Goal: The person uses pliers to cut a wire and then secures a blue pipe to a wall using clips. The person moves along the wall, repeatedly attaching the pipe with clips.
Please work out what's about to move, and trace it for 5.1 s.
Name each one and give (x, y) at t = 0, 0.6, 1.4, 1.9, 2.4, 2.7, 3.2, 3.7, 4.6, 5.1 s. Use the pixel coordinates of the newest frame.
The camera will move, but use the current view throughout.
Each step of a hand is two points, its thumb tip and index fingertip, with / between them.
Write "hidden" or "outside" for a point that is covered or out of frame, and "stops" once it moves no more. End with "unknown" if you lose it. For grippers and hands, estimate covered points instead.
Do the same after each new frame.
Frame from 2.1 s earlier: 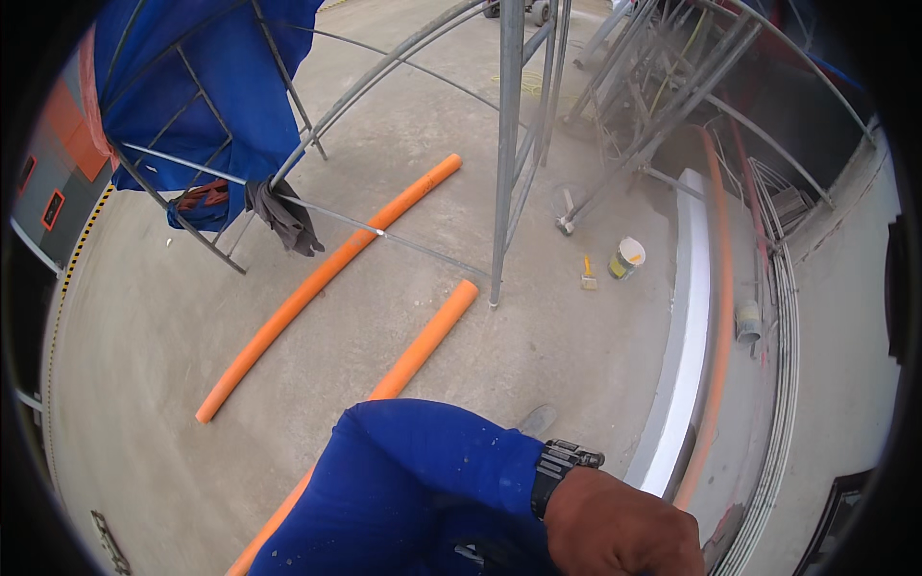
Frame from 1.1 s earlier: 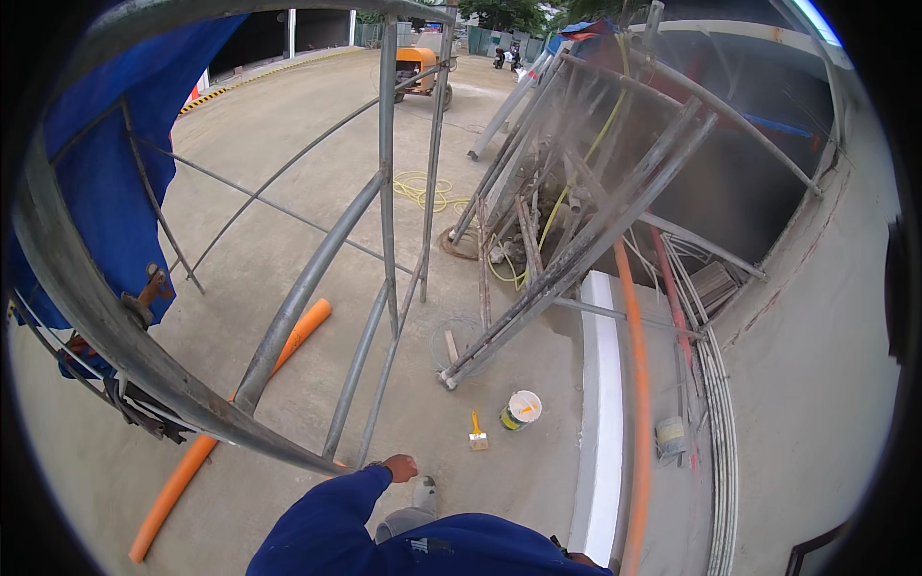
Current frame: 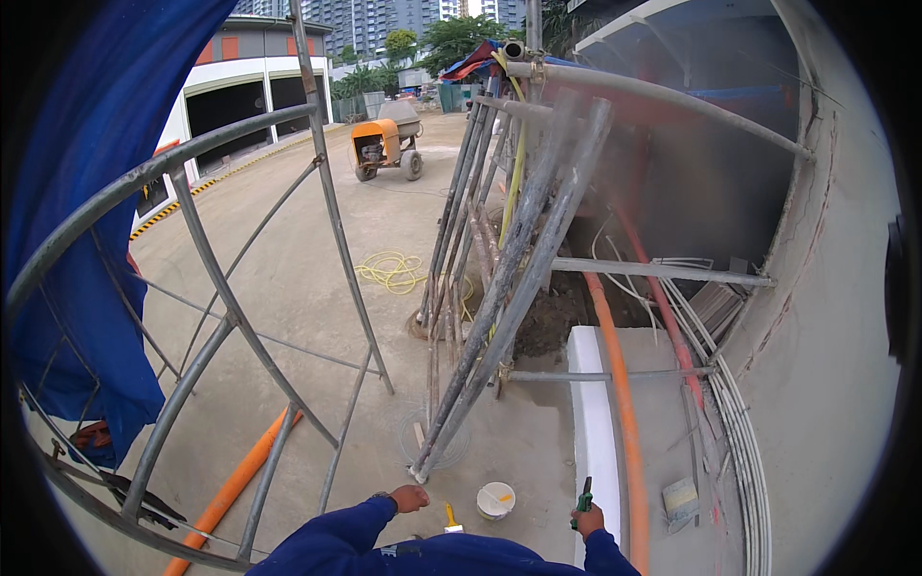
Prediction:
green-handled pliers: (583, 501) (486, 521) (502, 501) (494, 422) (458, 402) (477, 399) hidden hidden (461, 410) (447, 404)
piece of thin metal wire: hidden hidden hidden hidden hidden hidden hidden hidden (399, 438) (372, 424)
left hand: (426, 502)/(424, 500) (470, 402)/(444, 368) (488, 402)/(458, 370) (491, 406)/(465, 374) (414, 449)/(412, 446) (401, 491)/(399, 491) (402, 468)/(394, 464) (396, 461)/(388, 456) (396, 444)/(394, 438) (369, 435)/(373, 430)
right hand: (572, 514)/(576, 511) (478, 531)/(482, 531) (494, 510)/(499, 505) (484, 417)/(490, 406) (470, 398)/(453, 390) (482, 389)/(467, 384) unknown

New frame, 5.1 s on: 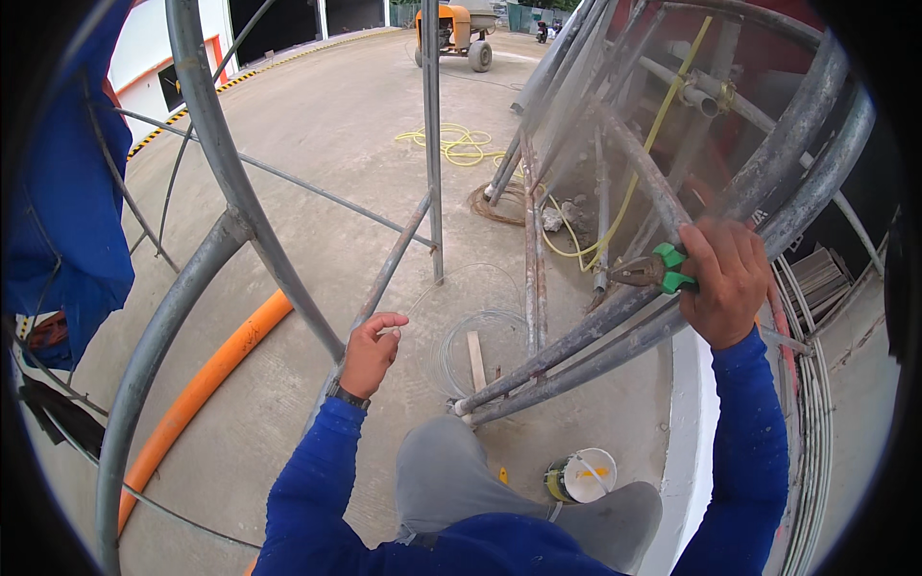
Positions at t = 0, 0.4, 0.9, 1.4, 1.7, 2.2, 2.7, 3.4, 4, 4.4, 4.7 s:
green-handled pliers: (657, 269) (658, 252) (481, 387) (448, 355) (453, 346) (453, 349) (399, 401) (398, 413) (409, 445) stops
piece of thin metal wire: (406, 317) (353, 353) (350, 393) (357, 418) (356, 420) (365, 422) (367, 405) (373, 415) (394, 434) stops
left hand: (396, 340)/(405, 329) (344, 383)/(354, 360) (342, 410)/(355, 397) (353, 424)/(359, 421) (352, 428)/(355, 427) (358, 425)/(362, 428) (365, 411)/(369, 408) (368, 421)/(374, 415) (397, 424)/(406, 429) stops
right hand: (694, 267)/(689, 231) (689, 263)/(686, 226) (476, 407)/(474, 399) (448, 377)/(443, 369) (453, 366)/(448, 358) (450, 369)/(447, 365) (398, 424)/(406, 416) (399, 436)/(404, 425) (408, 462)/(409, 442) (412, 459)/(414, 445) (414, 459)/(417, 447)

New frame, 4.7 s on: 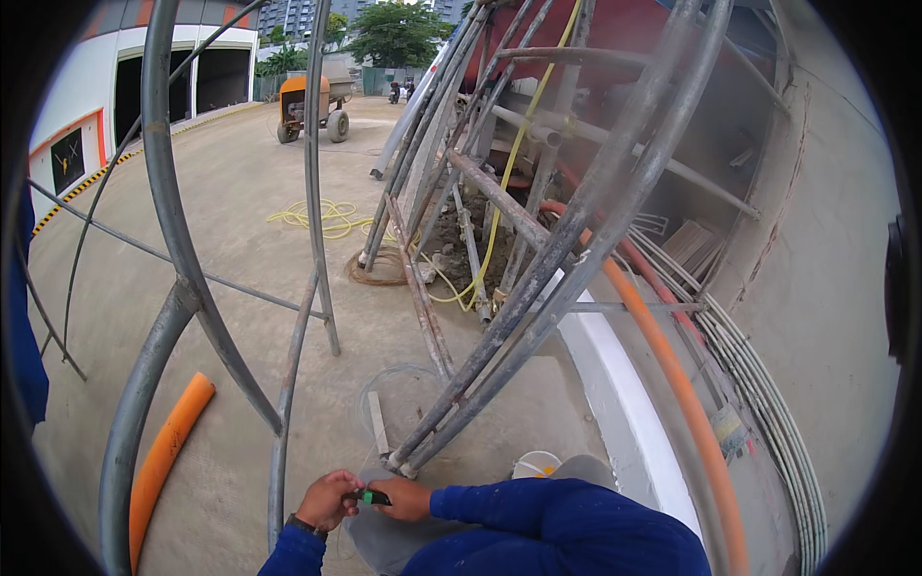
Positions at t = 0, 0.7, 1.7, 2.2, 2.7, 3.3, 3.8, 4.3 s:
green-handled pliers: (367, 497) (377, 504) (386, 497) (384, 491) (391, 491) (418, 434) (394, 398) (396, 424)
piece of thin metal wire: (356, 488) (366, 484) (371, 484) (368, 482) (362, 477) (350, 473) stops
left hand: (353, 483)/(356, 484) (363, 490)/(365, 493) (370, 488)/(374, 491) (368, 482)/(372, 484) (364, 481)/(369, 483) (343, 476)/(346, 474) (341, 467)/(347, 476) (346, 477)/(352, 474)
right hand: (375, 508)/(373, 497) (391, 509)/(385, 501) (402, 502)/(387, 491) (400, 494)/(380, 479) (401, 500)/(389, 489) (412, 450)/(407, 435) (387, 414)/(382, 409) (392, 442)/(387, 437)

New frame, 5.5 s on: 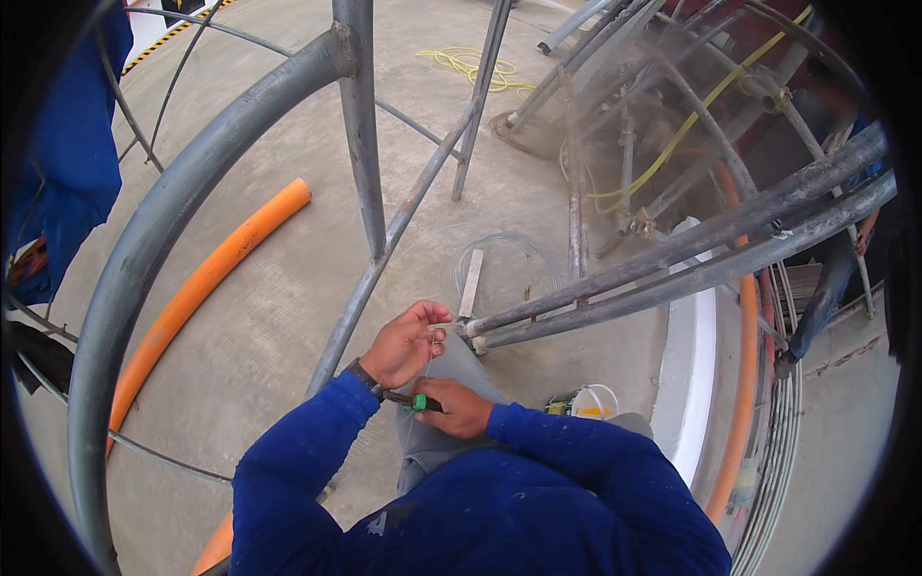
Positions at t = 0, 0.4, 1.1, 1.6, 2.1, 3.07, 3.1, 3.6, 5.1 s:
green-handled pliers: (415, 402) (485, 333) (546, 297) (508, 294) (522, 292) (508, 303) (509, 302) (513, 307) (467, 312)
piece of thin metal wire: (421, 367) (456, 380) (479, 345) (462, 332) (457, 340) (463, 362) (464, 363) (467, 366) (441, 340)
left hand: (432, 331)/(443, 312) (444, 361)/(451, 358) (440, 340)/(444, 355) (435, 354)/(438, 369) (431, 359)/(430, 374) (443, 388)/(440, 399) (443, 388)/(440, 399) (438, 396)/(434, 404) (420, 351)/(424, 360)
right hand: (420, 416)/(417, 403) (472, 354)/(469, 348) (531, 306)/(527, 297) (494, 307)/(493, 299) (509, 304)/(506, 294) (498, 314)/(495, 309) (498, 314)/(495, 308) (500, 319)/(493, 311) (461, 339)/(464, 333)

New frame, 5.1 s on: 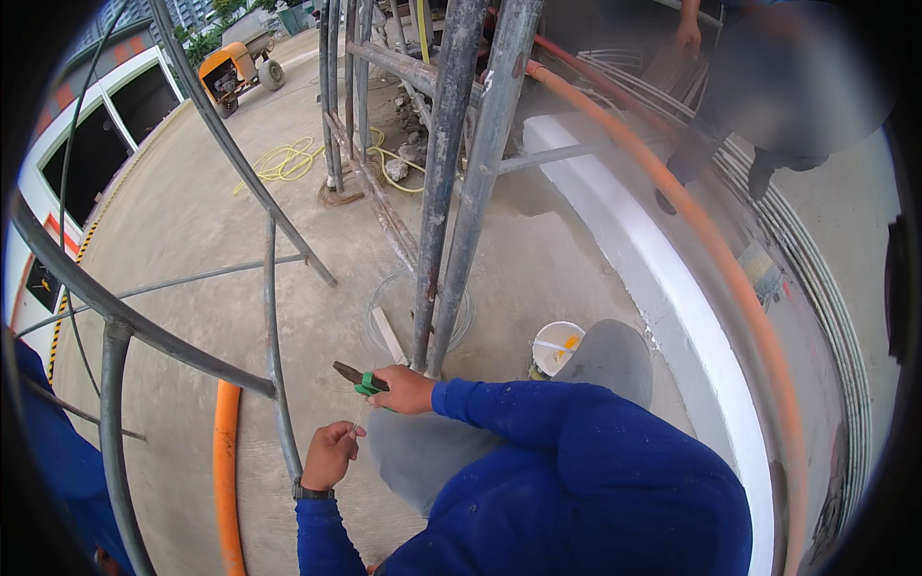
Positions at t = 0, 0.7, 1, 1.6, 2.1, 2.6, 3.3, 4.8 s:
green-handled pliers: (363, 380) (348, 404) (356, 392) (424, 378) (420, 392) stops
left hand: (353, 434)/(363, 438) (356, 432)/(364, 427) (352, 427)/(360, 422) (336, 430)/(346, 423) (344, 430)/(354, 423) stops
right hand: (374, 402)/(375, 395) (363, 412)/(365, 403) (365, 408)/(367, 402) (424, 396)/(423, 390) (422, 405)/(417, 403) (418, 400)/(418, 400) stops

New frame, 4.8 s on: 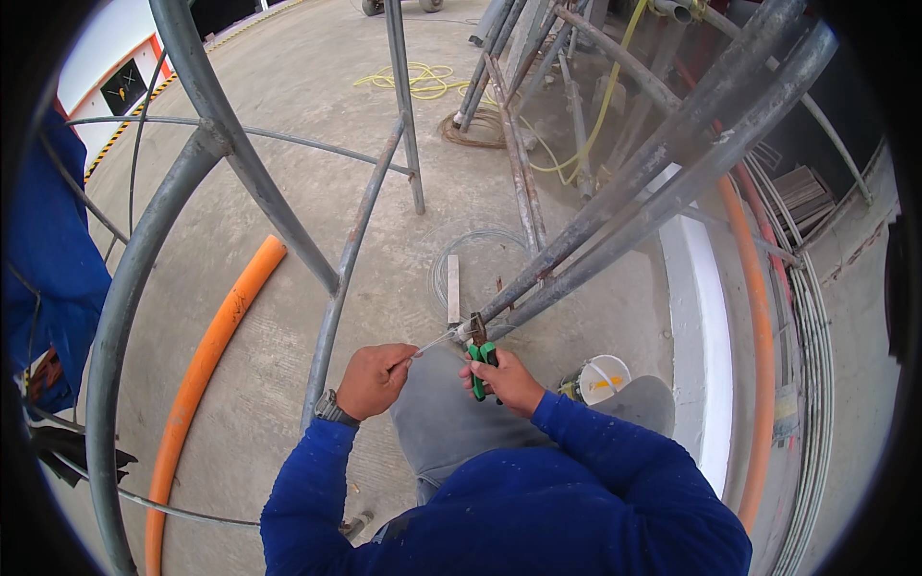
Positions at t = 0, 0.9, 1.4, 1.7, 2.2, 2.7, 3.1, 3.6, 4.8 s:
green-handled pliers: (481, 353) (483, 354) (486, 372) (501, 377) (547, 398) (740, 460) (741, 526) outside hidden
piece of thin metal wire: (429, 346) (435, 343) (395, 345) (349, 369) (494, 353) (614, 337) (565, 359) hidden hidden
left hand: (404, 363)/(417, 354) (406, 362)/(418, 354) (382, 348)/(392, 342) (359, 341)/(369, 338) (483, 349)/(487, 351) (602, 333)/(585, 346) (547, 368)/(536, 385) (547, 510)/(548, 514) unknown
right hand: (473, 364)/(468, 360) (471, 360)/(476, 373) (480, 382)/(480, 384) (494, 392)/(497, 393) (541, 403)/(539, 403) (735, 458)/(729, 459) (737, 522)/(732, 522) outside unknown

